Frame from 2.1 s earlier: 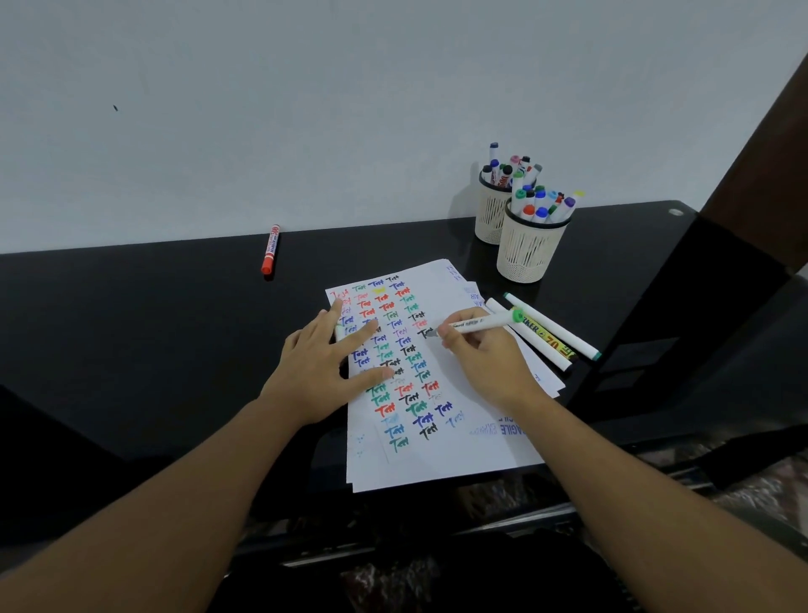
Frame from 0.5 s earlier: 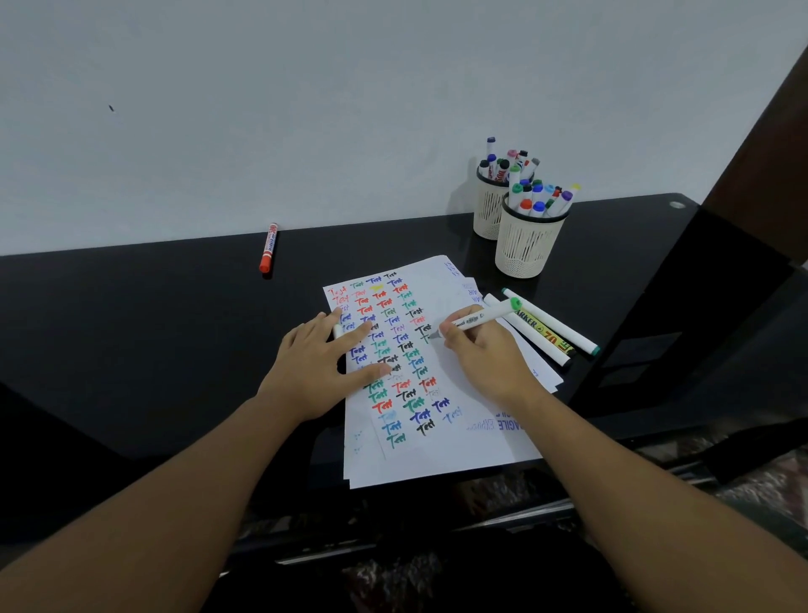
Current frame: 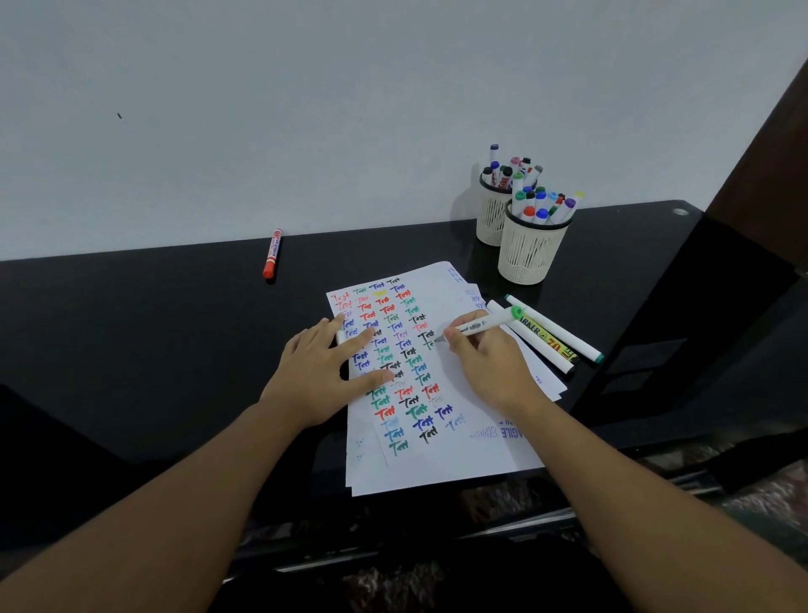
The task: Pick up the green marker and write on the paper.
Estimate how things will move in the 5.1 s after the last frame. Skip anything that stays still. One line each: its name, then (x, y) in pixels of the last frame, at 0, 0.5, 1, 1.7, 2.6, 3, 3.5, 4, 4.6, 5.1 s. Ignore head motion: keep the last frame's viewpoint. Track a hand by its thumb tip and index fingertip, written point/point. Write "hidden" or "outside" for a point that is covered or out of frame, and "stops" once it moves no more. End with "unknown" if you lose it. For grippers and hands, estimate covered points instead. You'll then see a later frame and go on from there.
white marker with green ends: (484, 324) (485, 324) (490, 321) (466, 321) (396, 326) (389, 321) (407, 313) (418, 310) (430, 308) (438, 242)
white and green marker cap: hidden hidden hidden (350, 341) (346, 326) (360, 316) (391, 302) (402, 288) (414, 271) (424, 290)
left hand: (386, 372)/(371, 326) (386, 372)/(372, 326) (354, 346)/(363, 310) (353, 345)/(351, 336) (353, 332)/(359, 324) (357, 335)/(356, 277) (366, 365)/(358, 325) (366, 367)/(359, 326) (365, 362)/(354, 318) (369, 333)/(353, 301)
right hand: (450, 325)/(450, 340) (452, 325)/(448, 336) (455, 319)/(453, 325) (457, 305)/(450, 287) (402, 333)/(389, 315) (399, 328)/(376, 288) (412, 320)/(384, 287) (413, 311)/(392, 264) (426, 313)/(395, 290) (423, 245)/(421, 264)

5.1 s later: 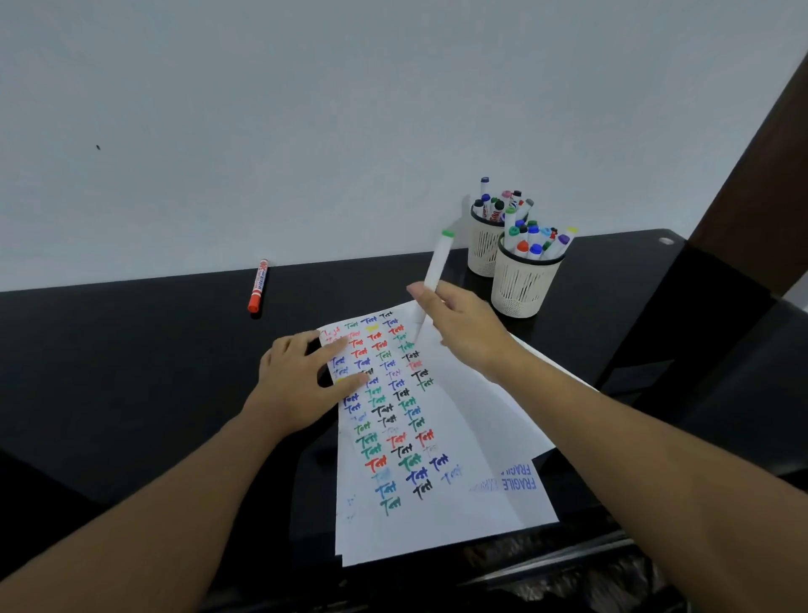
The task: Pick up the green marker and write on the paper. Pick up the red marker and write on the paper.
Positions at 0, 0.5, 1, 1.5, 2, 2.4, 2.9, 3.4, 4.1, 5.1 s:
white marker with green ends: (432, 281) (498, 170) (503, 179) (496, 181) (489, 195) (483, 205) stops
red marker: (259, 286) (259, 286) (259, 286) (259, 286) (259, 286) (259, 286) (259, 286) (260, 282) (356, 328) (391, 377)
red marker cap: (254, 305) (254, 305) (254, 305) (254, 305) (254, 305) (254, 305) (254, 305) (255, 299) (317, 337) (363, 382)
left hand: (360, 376)/(343, 338) (360, 374)/(342, 337) (360, 373)/(341, 337) (361, 373)/(341, 336) (361, 373)/(341, 336) (363, 372)/(342, 338) (351, 360)/(331, 329) (262, 305)/(235, 301) (312, 345)/(313, 333) (358, 389)/(358, 372)
right hand: (417, 285)/(414, 304) (492, 163)/(493, 175) (495, 184)/(506, 191) (501, 182)/(506, 153) (495, 183)/(495, 175) (402, 281)/(400, 268) (394, 362)/(394, 329) (392, 361)/(394, 328) (399, 357)/(399, 334) (369, 383)/(369, 367)

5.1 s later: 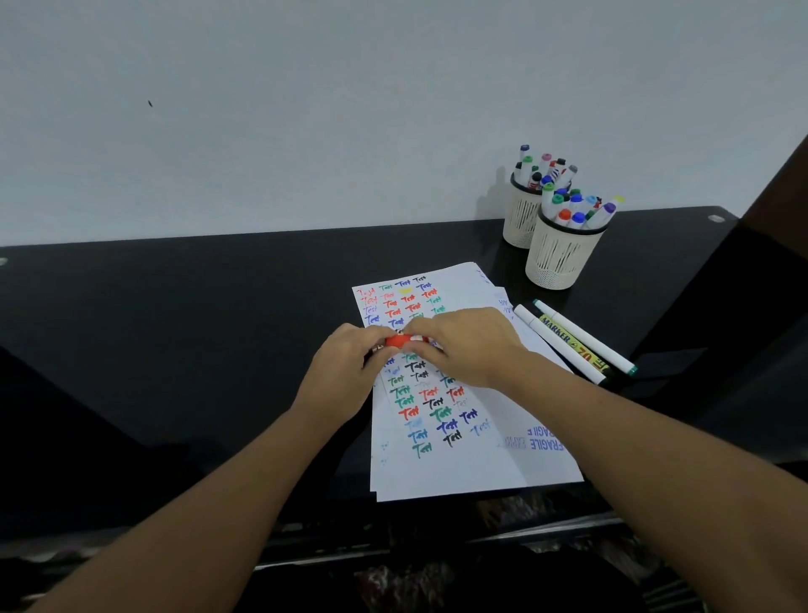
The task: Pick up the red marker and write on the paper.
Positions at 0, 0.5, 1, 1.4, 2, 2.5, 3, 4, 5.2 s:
red marker: (423, 339) (464, 318) (512, 341) (517, 338) (514, 338) (519, 336) (521, 336) (523, 343) (474, 324)
red marker cap: (396, 341) (390, 345) hidden hidden hidden hidden hidden (374, 359) (381, 334)
left hand: (392, 346)/(393, 332) (407, 361)/(397, 316) (414, 364)/(405, 327) (414, 364)/(404, 328) (413, 364)/(404, 328) (413, 364)/(404, 328) (414, 364)/(404, 328) (391, 360)/(388, 329) (385, 344)/(387, 325)
right hand: (404, 341)/(403, 328) (464, 327)/(457, 304) (477, 337)/(475, 335) (481, 340)/(476, 350) (481, 341)/(477, 346) (487, 339)/(484, 354) (489, 338)/(486, 350) (501, 329)/(490, 328) (468, 330)/(463, 319)

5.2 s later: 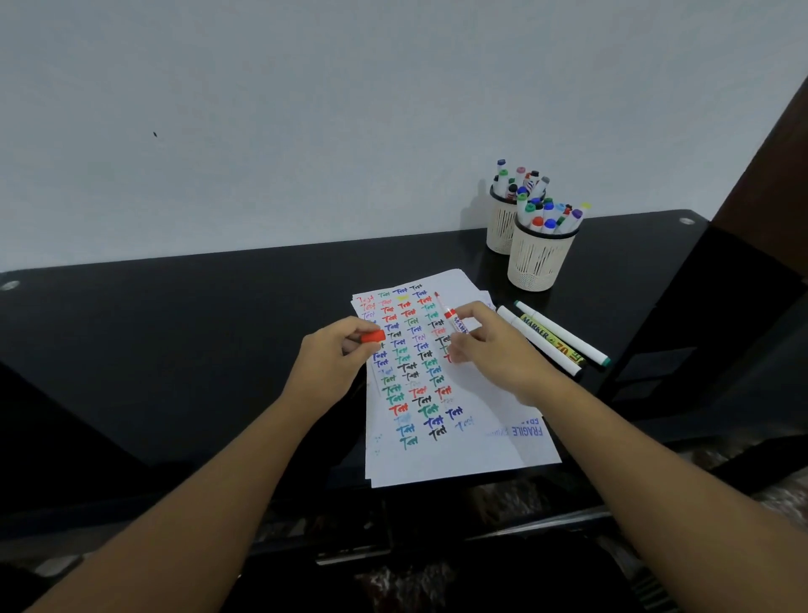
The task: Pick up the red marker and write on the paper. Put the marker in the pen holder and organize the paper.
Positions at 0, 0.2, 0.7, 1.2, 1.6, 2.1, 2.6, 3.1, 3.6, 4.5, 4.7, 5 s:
red marker: (457, 324) (454, 333) (440, 337) (431, 338) (430, 345) (447, 322) (461, 324) (461, 243) (510, 170) (533, 147) (536, 147) (528, 156)
red marker cap: (372, 336) (377, 331) (391, 337) (390, 341) (397, 340) (432, 308) (452, 279) (459, 283) (490, 193) (515, 182) (516, 180) (511, 189)
left hand: (377, 345)/(378, 328) (380, 340)/(381, 322) (395, 345)/(398, 327) (391, 351)/(399, 333) (401, 351)/(392, 278) (404, 352)/(382, 301) (399, 354)/(384, 315) (395, 329)/(379, 302) stops
right hand: (452, 329)/(448, 319) (447, 336)/(433, 317) (435, 340)/(420, 321) (434, 336)/(416, 320) (423, 351)/(412, 313) (439, 322)/(419, 290) (453, 304)/(428, 299) (448, 248)/(448, 255) (507, 160)/(506, 174) (533, 133)/(546, 133) (537, 132)/(549, 134) (527, 147)/(535, 147)

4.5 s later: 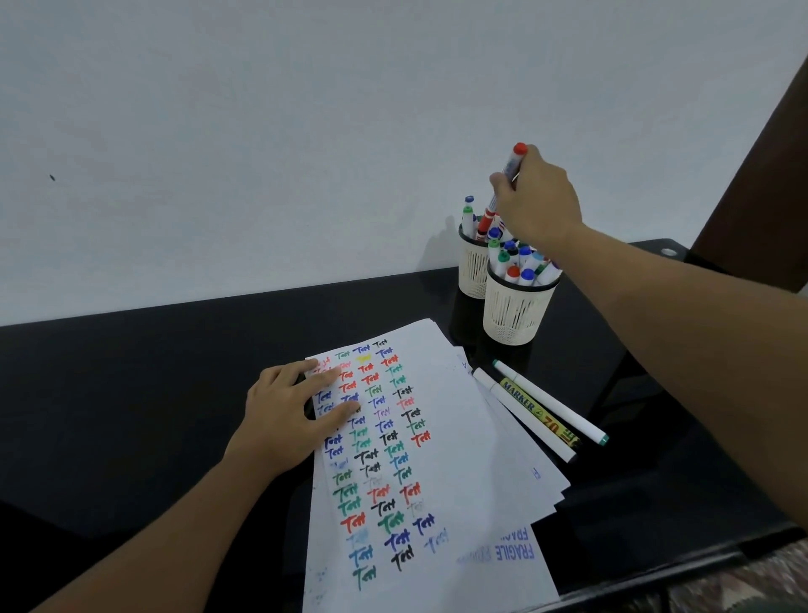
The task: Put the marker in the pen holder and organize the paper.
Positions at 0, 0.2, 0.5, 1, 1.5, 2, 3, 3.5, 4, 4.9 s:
red marker: (504, 187) (507, 188) (498, 197) (495, 212) (488, 220) (485, 227) stops
bunch of white and yellow markers: (538, 411) (538, 411) (538, 411) (538, 411) (538, 411) (538, 411) (529, 401) (516, 378) (690, 419) outside
left hand: (351, 404)/(334, 367) (352, 403)/(334, 367) (351, 405)/(335, 367) (352, 404)/(335, 367) (351, 404)/(334, 366) (351, 404)/(333, 367) (380, 450)/(363, 405) (383, 448)/(363, 398) (594, 460)/(569, 395) outside
right hand: (503, 171)/(517, 170) (507, 169)/(521, 171) (496, 186)/(506, 186) (493, 202)/(500, 205) (483, 215)/(487, 210) (497, 187)/(498, 188) (504, 399)/(524, 388) (510, 379)/(526, 385) (673, 410)/(667, 420) outside

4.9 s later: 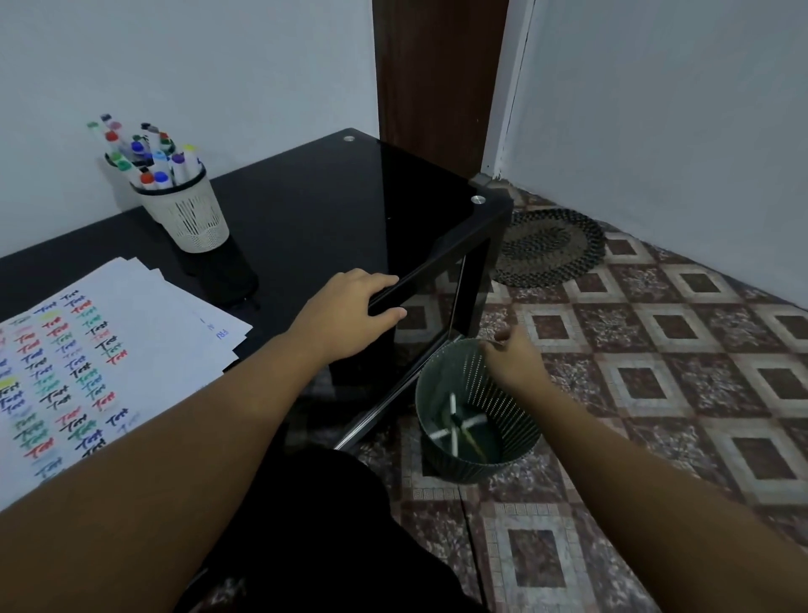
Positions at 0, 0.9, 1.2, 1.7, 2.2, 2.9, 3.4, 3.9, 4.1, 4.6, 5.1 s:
stack of paper with colorful writing: (95, 373) (95, 373) (89, 383) (89, 393) (98, 390) (80, 389) (90, 387) (99, 391) stops
white pen holder with black rim: (139, 192) (139, 192) (139, 192) (139, 192) (139, 192) (139, 192) (139, 192) (139, 192) (139, 192) (146, 187) (81, 203)
left hand: (403, 305)/(395, 271) (59, 339)/(28, 319) (17, 408)/outside (51, 418)/outside (45, 417)/outside (98, 485)/(86, 395) (47, 417)/(8, 377) (42, 330)/(21, 319) (80, 236)/(47, 225) (161, 185)/(133, 162) (96, 197)/(48, 183)
right hand: (480, 340)/(496, 339) (158, 298)/(180, 278) (154, 333)/(186, 298) (139, 371)/(187, 313) (145, 375)/(194, 324) (134, 380)/(171, 330) (115, 375)/(114, 335) (142, 294)/(161, 251) (159, 252)/(206, 197) (169, 219)/(204, 172) (155, 223)/(187, 173)

